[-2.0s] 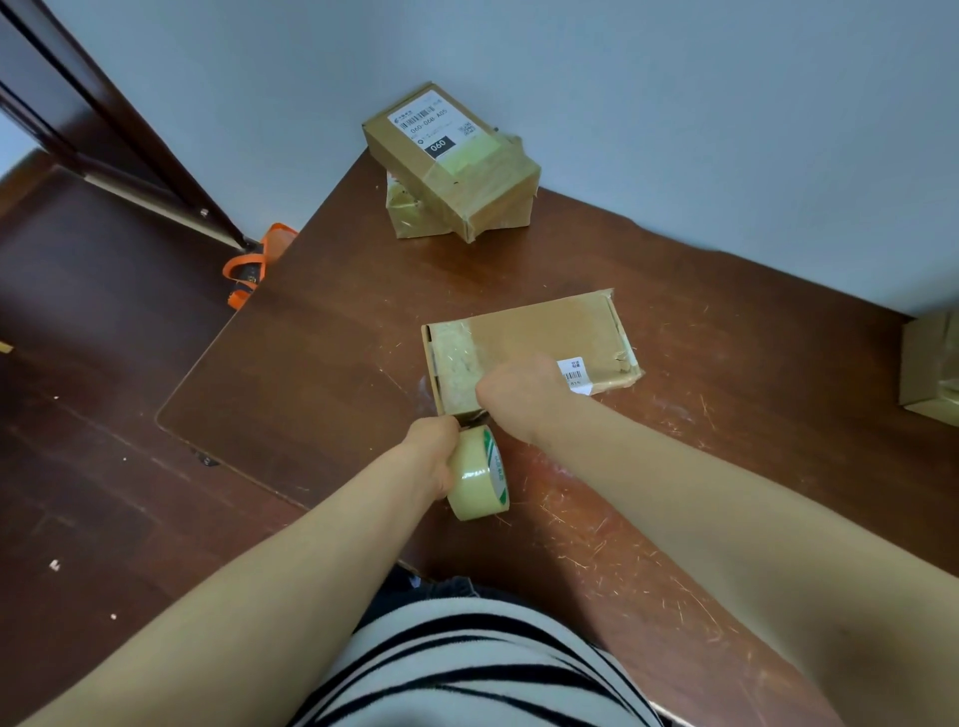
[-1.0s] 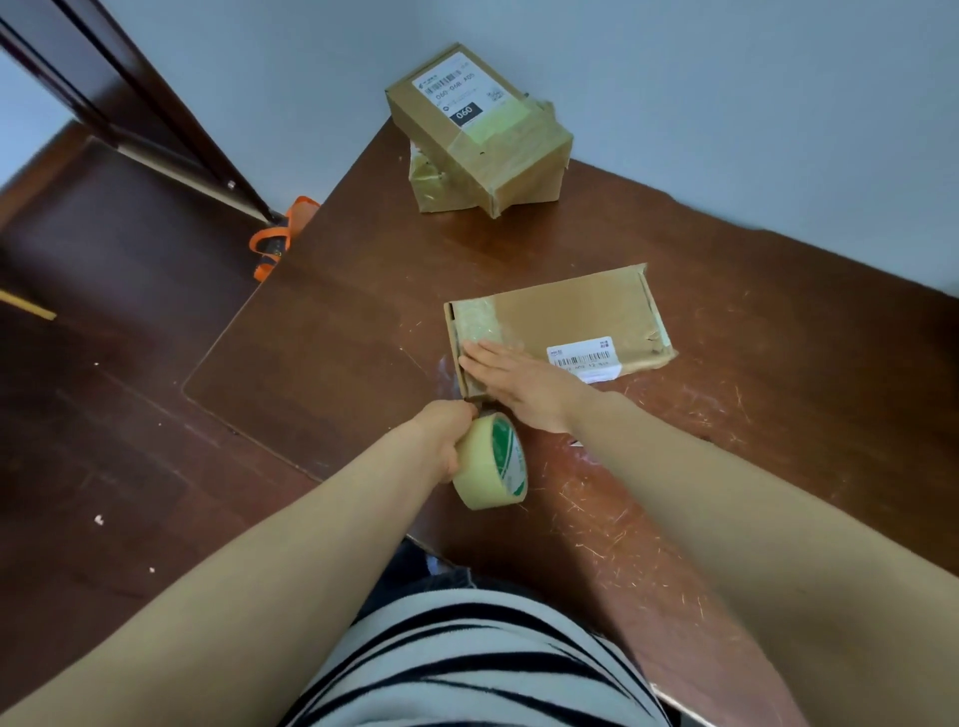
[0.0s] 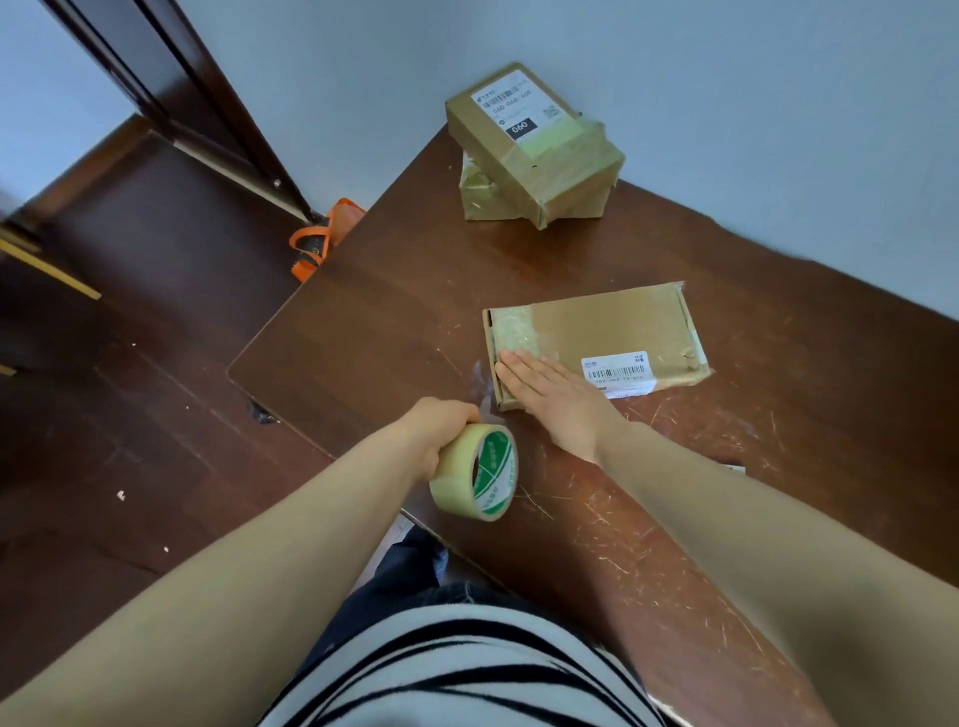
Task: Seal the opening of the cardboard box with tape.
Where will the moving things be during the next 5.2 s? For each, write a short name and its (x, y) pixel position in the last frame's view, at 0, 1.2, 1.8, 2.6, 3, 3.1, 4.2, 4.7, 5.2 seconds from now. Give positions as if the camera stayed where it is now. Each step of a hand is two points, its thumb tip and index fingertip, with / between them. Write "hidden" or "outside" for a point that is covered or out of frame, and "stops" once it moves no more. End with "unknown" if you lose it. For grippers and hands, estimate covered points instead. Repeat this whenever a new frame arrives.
roll of clear packing tape: (475, 471) (563, 373) (643, 368) (641, 374) (644, 364) (640, 363) (728, 496) (720, 550) (720, 550)
left hand: (482, 423)/(477, 428) (573, 333)/(576, 319) (650, 299)/(665, 321) (649, 363)/(657, 324) (668, 355)/(644, 290) (665, 348)/(649, 287) (638, 350)/(626, 348) (537, 318)/(530, 277) (546, 401)/(547, 319)
right hand: (545, 396)/(500, 349) (603, 319)/(596, 330) (690, 321)/(704, 291) (683, 326)/(675, 316) (683, 334)/(686, 326) (676, 341)/(689, 337) (692, 497)/(701, 505) (661, 432)/(652, 438) (596, 408)/(590, 355)

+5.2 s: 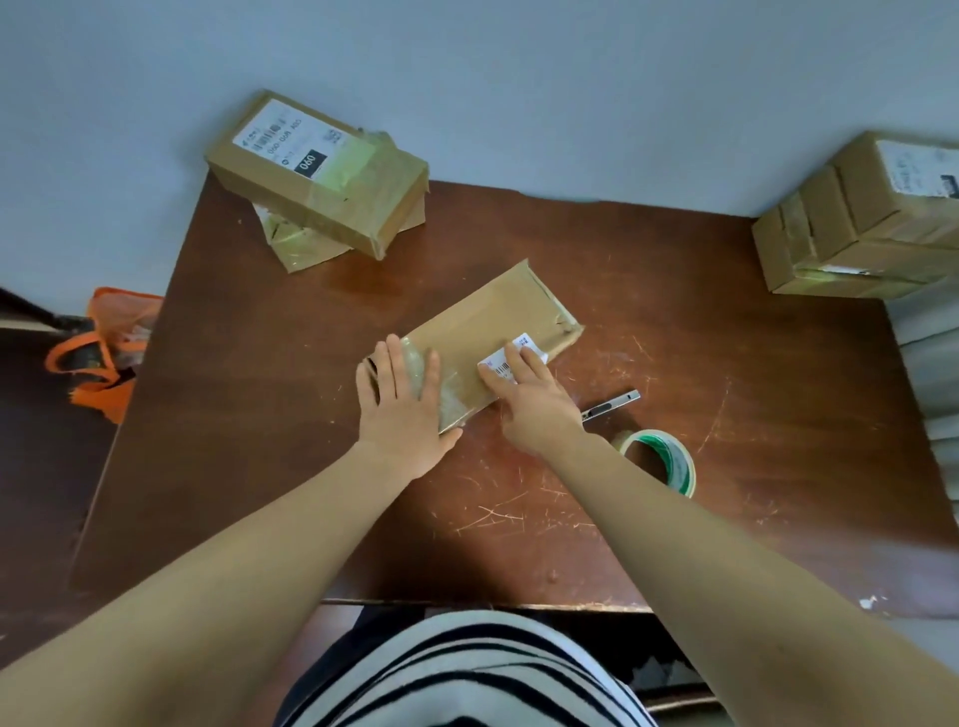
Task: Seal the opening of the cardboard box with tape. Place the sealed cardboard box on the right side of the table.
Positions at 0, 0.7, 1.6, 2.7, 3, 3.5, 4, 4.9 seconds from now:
flat cardboard box with small barcode label: (472, 345) (474, 347) (664, 268) (939, 182) (901, 184) (899, 172) stops
left hand: (464, 418)/(428, 343) (474, 416)/(412, 359) (592, 283)/(565, 231) outside/(958, 162) (958, 174)/(947, 165) (897, 181)/(850, 160) (674, 196)/(655, 177) (285, 278)/(279, 258)
right hand: (510, 403)/(480, 357) (533, 374)/(510, 332) (780, 320)/(776, 286) outside outside outside (761, 225)/(729, 204) (418, 232)/(412, 252)

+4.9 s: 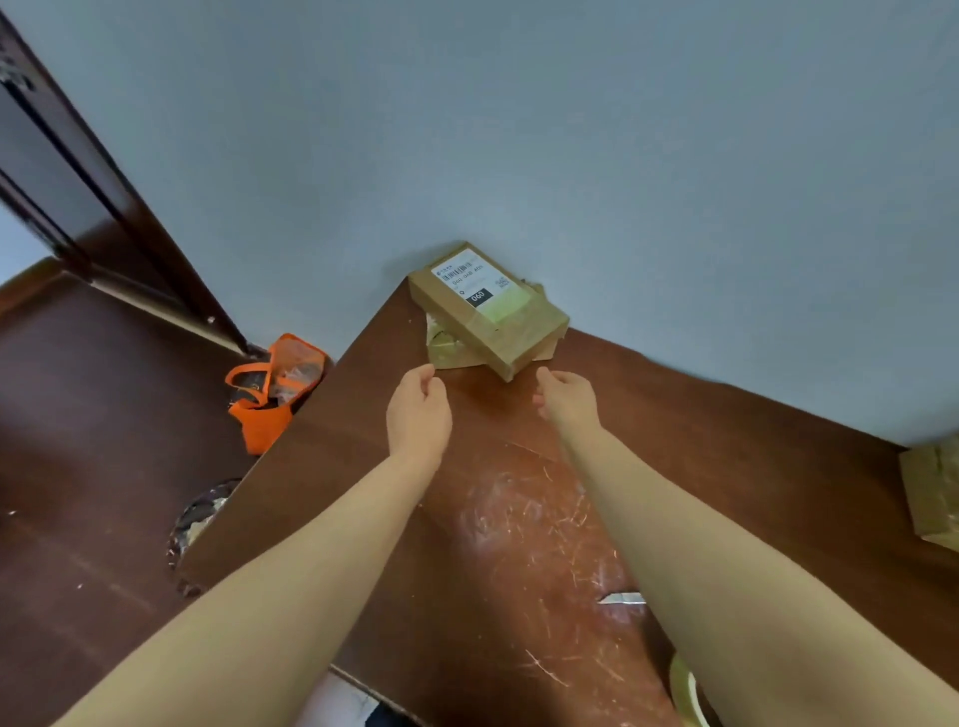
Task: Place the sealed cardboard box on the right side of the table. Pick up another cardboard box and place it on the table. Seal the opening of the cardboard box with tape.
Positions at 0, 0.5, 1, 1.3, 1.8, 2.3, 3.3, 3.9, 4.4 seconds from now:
cardboard box with large 060 shipping label: (489, 307) (474, 319) (466, 480) (467, 498) stops
left hand: (428, 379)/(429, 362) (361, 346)/(362, 331) (403, 454)/(406, 436) (421, 478)/(411, 431) (513, 536)/(508, 513) (510, 535)/(508, 472) (501, 500)/(474, 443) stops
right hand: (540, 371)/(530, 384) (498, 375)/(515, 375) (526, 528)/(538, 513) (541, 537)/(555, 517) (549, 538)/(539, 517) (513, 515)/(530, 511) (522, 531)/(548, 485) stops

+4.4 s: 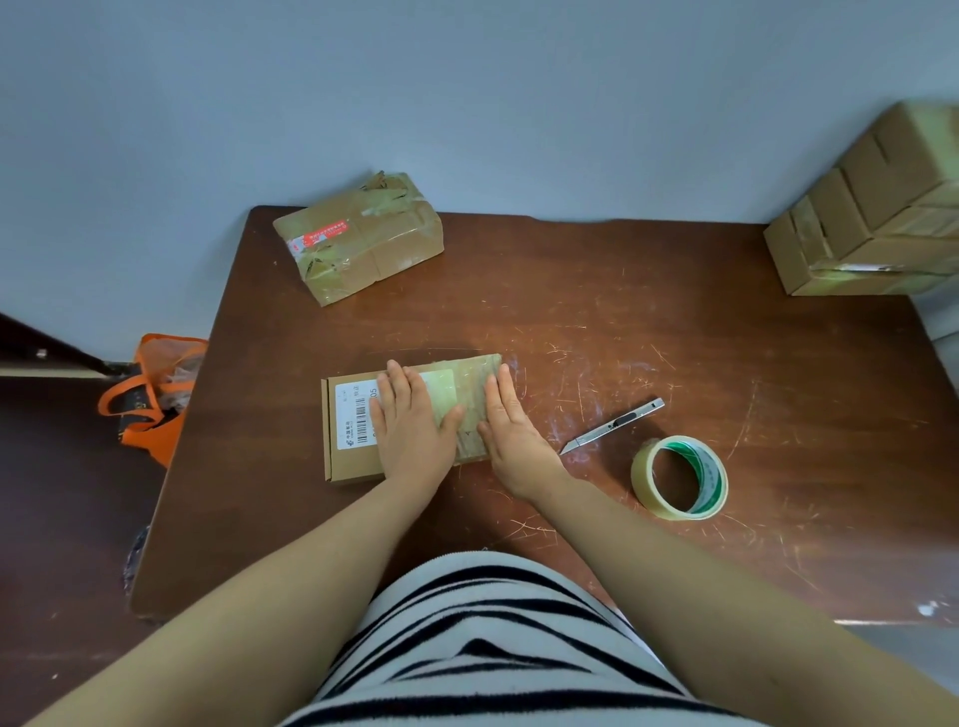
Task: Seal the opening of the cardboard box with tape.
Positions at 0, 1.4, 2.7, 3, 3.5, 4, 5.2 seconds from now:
roll of clear packing tape: (680, 477) (664, 451) (652, 481) (698, 511) (772, 548) (764, 499) (739, 487)
left hand: (449, 398)/(402, 361) (566, 379)/(577, 346) (579, 379)/(586, 409) (572, 369)/(576, 400) (558, 385)/(564, 407) (572, 461)/(565, 460) (564, 467)/(561, 471)
right hand: (482, 425)/(491, 374) (645, 476)/(646, 481) (646, 456)/(644, 470) (683, 463)/(693, 500) (728, 485)/(743, 520) (723, 479)/(716, 468) (618, 423)/(611, 398)

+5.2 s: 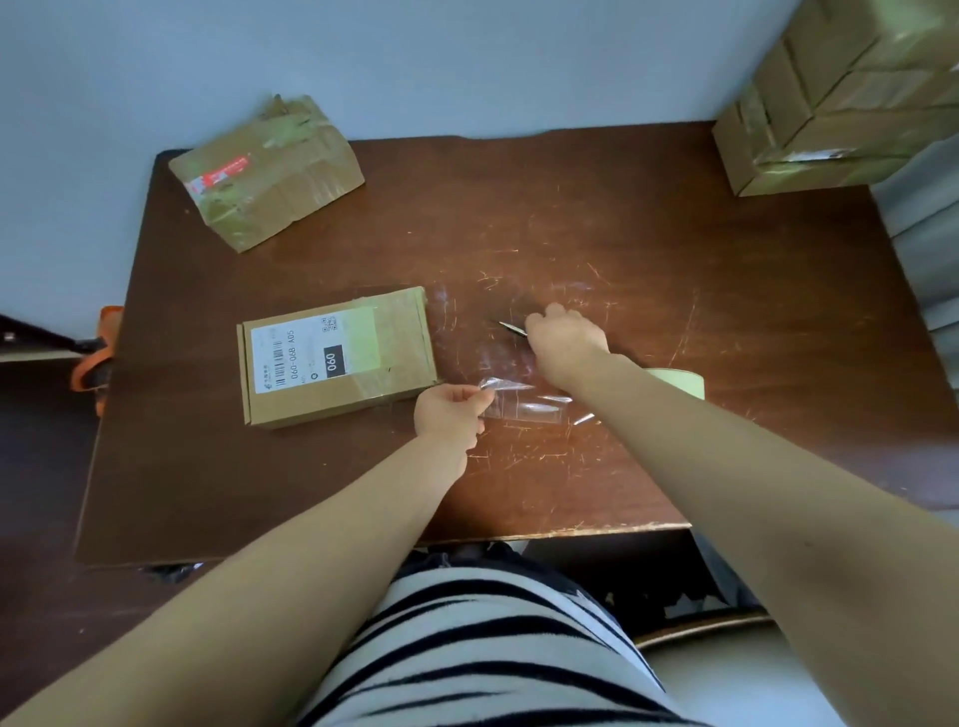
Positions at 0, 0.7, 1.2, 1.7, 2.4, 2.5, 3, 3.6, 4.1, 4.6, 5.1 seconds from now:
silver utility knife: (539, 339) (574, 428) (559, 444) (569, 330) (555, 333) stops
cut strip of clear tape: hidden hidden (523, 386) (466, 344) (365, 299) (365, 309) (366, 345) (365, 348) (368, 346) (357, 344) (357, 344)
left hand: (490, 392)/(487, 396) (502, 372)/(502, 374) (489, 356)/(495, 355) (429, 312)/(424, 325) (342, 286)/(342, 285) (338, 294)/(337, 293) (340, 349)/(338, 362) (336, 345)/(334, 363) (336, 343)/(336, 352) (370, 403)/(359, 329) (370, 399)/(349, 329)
right hand: (544, 344)/(539, 320) (583, 430)/(579, 443) (568, 447)/(568, 452) (571, 358)/(582, 349) (397, 298)/(408, 311) (392, 301)/(404, 317) (397, 343)/(409, 358) (394, 347)/(416, 319) (388, 339)/(426, 315) (383, 399)/(364, 324) (388, 398)/(360, 321)

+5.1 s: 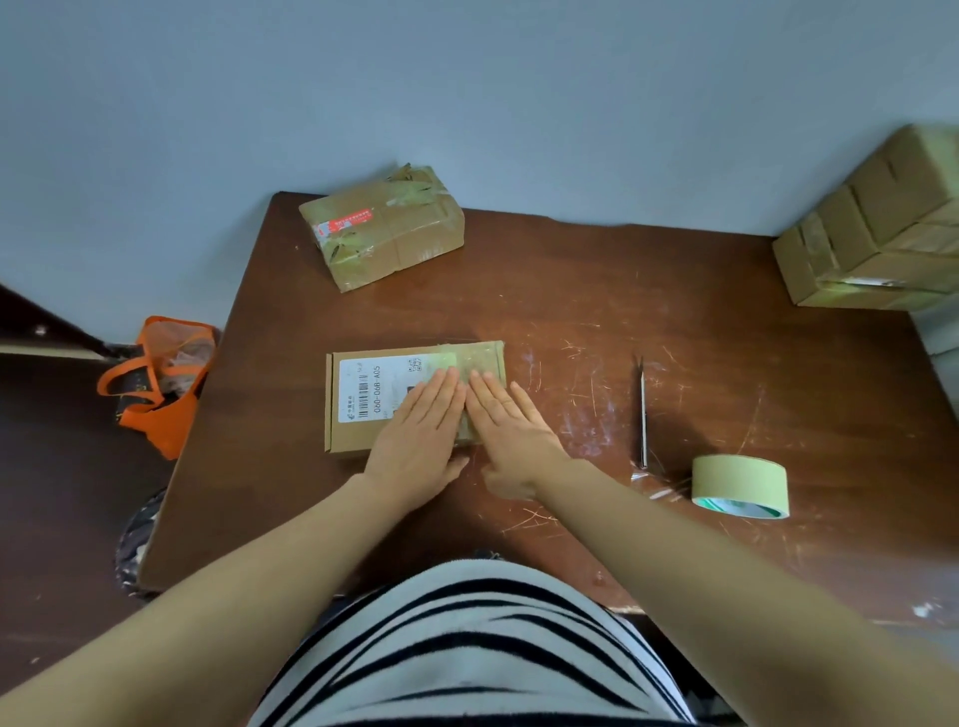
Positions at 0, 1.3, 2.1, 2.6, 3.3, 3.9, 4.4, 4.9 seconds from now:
roll of clear packing tape: (739, 486) (739, 486) (748, 499) (749, 509) (749, 446) (552, 438) (492, 445) (486, 487)
left hand: (461, 453)/(450, 383) (457, 462)/(461, 385) (563, 447)/(578, 418) (598, 438)/(611, 410) (598, 409)/(608, 453) (477, 330)/(473, 336) (457, 325)/(450, 337) (452, 327)/(444, 337)
right hand: (483, 455)/(467, 377) (513, 450)/(472, 382) (700, 492)/(709, 470) (702, 477)/(707, 477) (693, 399)/(707, 403) (549, 399)/(541, 374) (487, 401)/(491, 403) (486, 435)/(477, 428)

